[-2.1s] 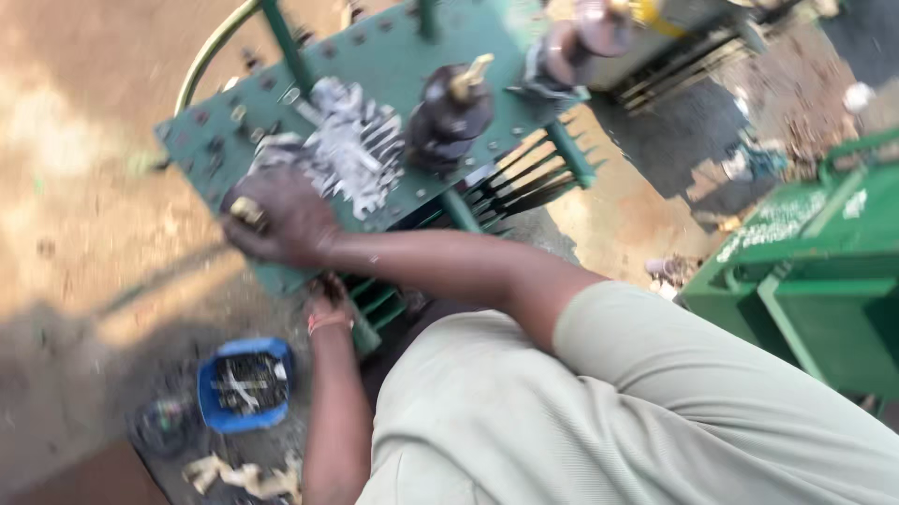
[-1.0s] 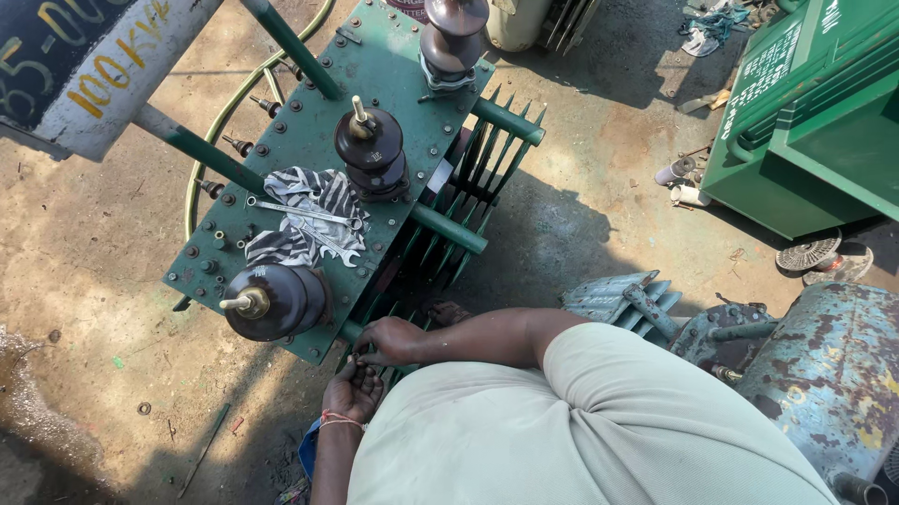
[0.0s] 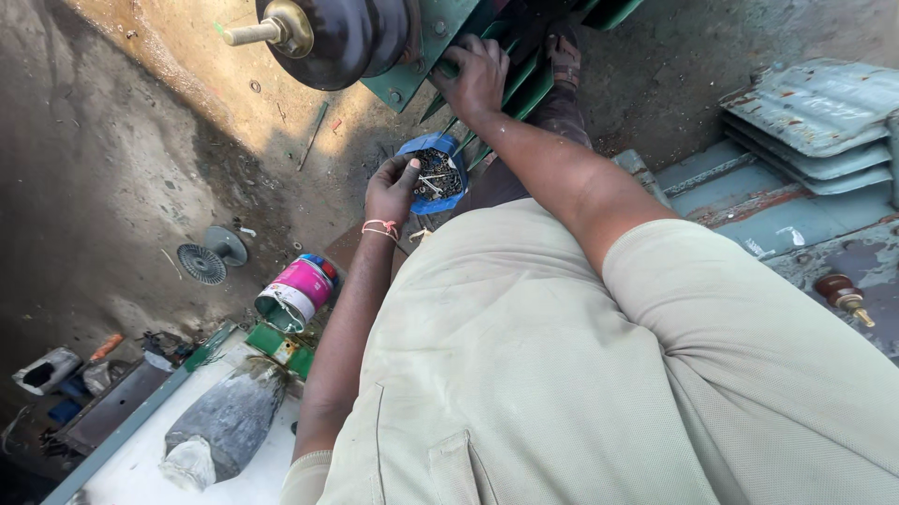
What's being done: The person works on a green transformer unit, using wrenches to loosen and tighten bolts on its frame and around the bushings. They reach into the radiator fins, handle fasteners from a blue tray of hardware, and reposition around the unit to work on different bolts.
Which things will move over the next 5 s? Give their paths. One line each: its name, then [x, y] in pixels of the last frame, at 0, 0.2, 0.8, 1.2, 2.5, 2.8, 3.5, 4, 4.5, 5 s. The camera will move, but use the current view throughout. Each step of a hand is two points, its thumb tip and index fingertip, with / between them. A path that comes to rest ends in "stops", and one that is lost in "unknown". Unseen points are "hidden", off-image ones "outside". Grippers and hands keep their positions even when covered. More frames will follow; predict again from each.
left hand: [415, 163]/[413, 161] [413, 138]/[405, 132] [420, 82]/[404, 72] [414, 70]/[407, 64] [416, 71]/[407, 70] [414, 73]/[404, 71] [406, 74]/[397, 69] [407, 79]/[397, 80] [411, 93]/[403, 90] [420, 109]/[413, 107]
right hand: [429, 69]/[439, 52] [428, 72]/[440, 58] [430, 73]/[438, 62] [430, 75]/[437, 66] [434, 74]/[437, 66] [433, 74]/[434, 67] [434, 77]/[426, 77] [430, 88]/[420, 80] [432, 90]/[434, 85] [440, 106]/[438, 103]

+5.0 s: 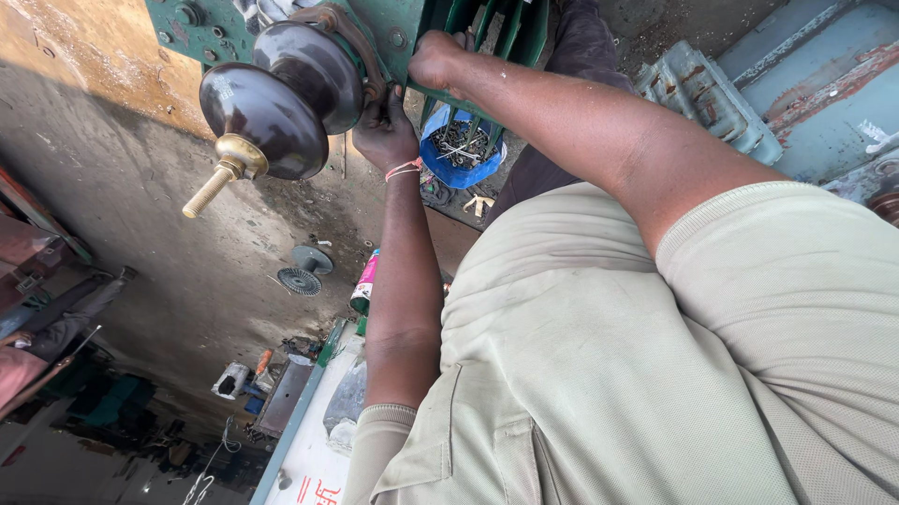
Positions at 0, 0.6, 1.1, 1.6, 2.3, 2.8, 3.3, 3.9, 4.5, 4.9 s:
left hand: [396, 88]/[390, 87] [403, 74]/[401, 98] [398, 72]/[396, 88] [393, 67]/[377, 73] [396, 69]/[397, 87] [402, 60]/[398, 70] [405, 56]/[388, 63] [403, 54]/[389, 64] [405, 60]/[388, 69] [406, 59]/[386, 61]
right hand: [419, 71]/[418, 67] [412, 74]/[412, 68] [395, 75]/[404, 59] [385, 66]/[405, 50] [390, 75]/[397, 53] [394, 71]/[403, 47] [400, 70]/[417, 47] [398, 66]/[412, 39] [400, 68]/[414, 39] [402, 68]/[417, 48]

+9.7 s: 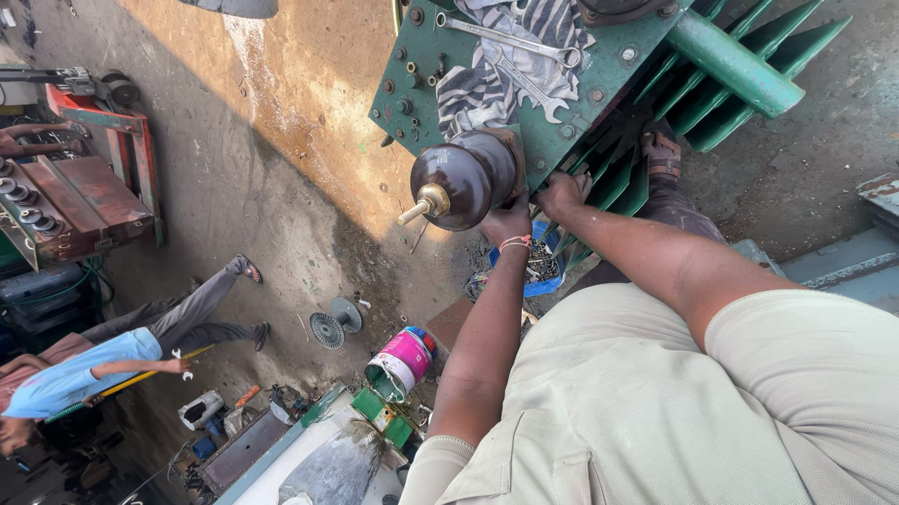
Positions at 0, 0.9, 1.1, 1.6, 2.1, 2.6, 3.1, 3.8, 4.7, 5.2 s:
open-end wrench: [524, 81] [524, 81] [524, 81] [520, 70] [580, 120] [545, 218] [546, 225] [530, 212] [537, 201] [543, 205]
long ring wrench: [507, 39] [507, 39] [507, 39] [507, 39] [507, 39] [507, 39] [507, 39] [507, 39] [505, 25] [504, 16]
left hand: [526, 187]/[505, 188] [529, 245]/[519, 238] [530, 287]/[525, 285] [546, 322]/[544, 318] [533, 300]/[530, 298] [567, 243]/[578, 230] [552, 233]/[565, 233] [535, 216]/[546, 212] [544, 204]/[554, 199] [550, 188]/[539, 161]
right hand: [519, 194]/[535, 177] [560, 168]/[568, 159] [541, 116]/[548, 105] [541, 91]/[548, 68] [589, 123]/[592, 129] [556, 231]/[557, 222] [655, 152]/[669, 133] [693, 103]/[699, 72] [531, 66]/[534, 21] [566, 62]/[554, 47]

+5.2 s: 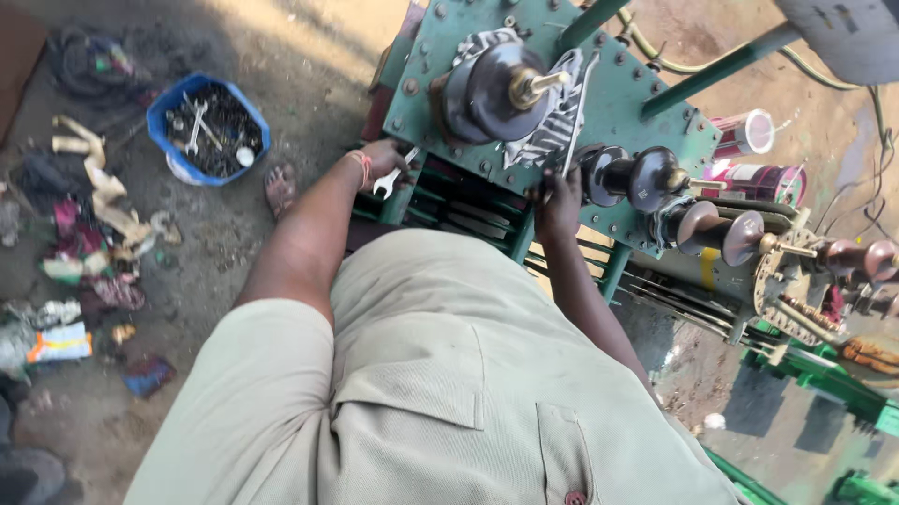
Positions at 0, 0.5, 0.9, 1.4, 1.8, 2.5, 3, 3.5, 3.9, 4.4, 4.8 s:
open-end wrench: [398, 170] [392, 166] [392, 170] [382, 168] [379, 166] [390, 174] [391, 173] [404, 170] [396, 170] stops
long ring wrench: [579, 119] [501, 214] [502, 221] [488, 241] [484, 240] [491, 229] [492, 233] [478, 236] [467, 218] [467, 212] [455, 187]
left hand: [413, 171]/[426, 151] [406, 171]/[415, 150] [404, 171]/[418, 156] [412, 165]/[409, 175] [395, 164]/[408, 158] [419, 159]/[418, 166] [402, 173]/[409, 181] [420, 164]/[420, 170] [402, 170]/[404, 177] [407, 160]/[409, 168] [404, 164]/[408, 170]
right hand: [549, 172]/[558, 161] [491, 255]/[484, 259] [485, 260]/[479, 262] [470, 279]/[465, 278] [470, 275]/[462, 277] [484, 268]/[487, 256] [482, 274]/[491, 258] [477, 275]/[484, 258] [476, 254]/[484, 238] [475, 251]/[483, 235] [475, 223]/[473, 205]

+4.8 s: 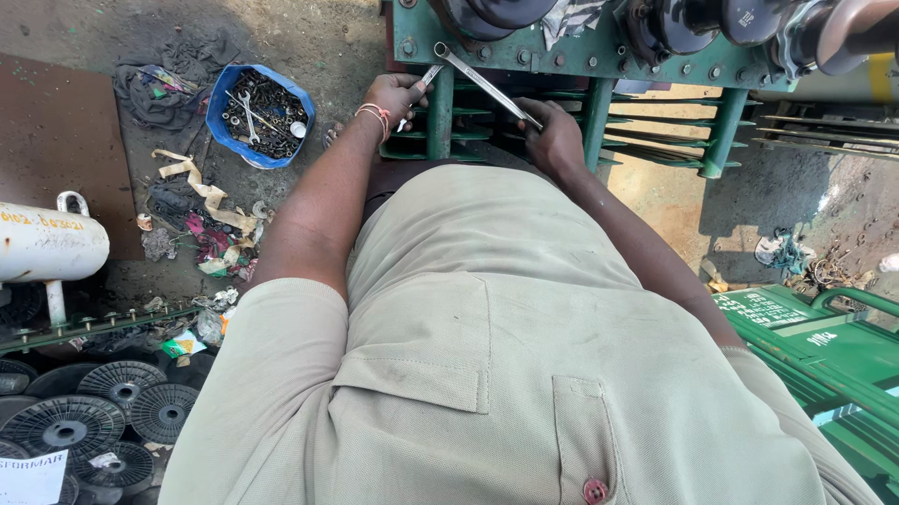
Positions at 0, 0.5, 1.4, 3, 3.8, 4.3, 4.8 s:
open-end wrench: [420, 88] [408, 91] [411, 86] [452, 68] [424, 60] [431, 59] [432, 58]
long ring wrench: [490, 88] [499, 73] [459, 109] outside outside outside [507, 72]
left hand: [428, 82]/[435, 87] [416, 83]/[422, 89] [413, 82]/[423, 83] [450, 76]/[461, 70] [422, 70]/[433, 63] [429, 67]/[439, 61] [432, 67]/[441, 61]
right hand: [526, 123]/[518, 101] [544, 96]/[529, 76] [471, 149]/[469, 140] outside unknown

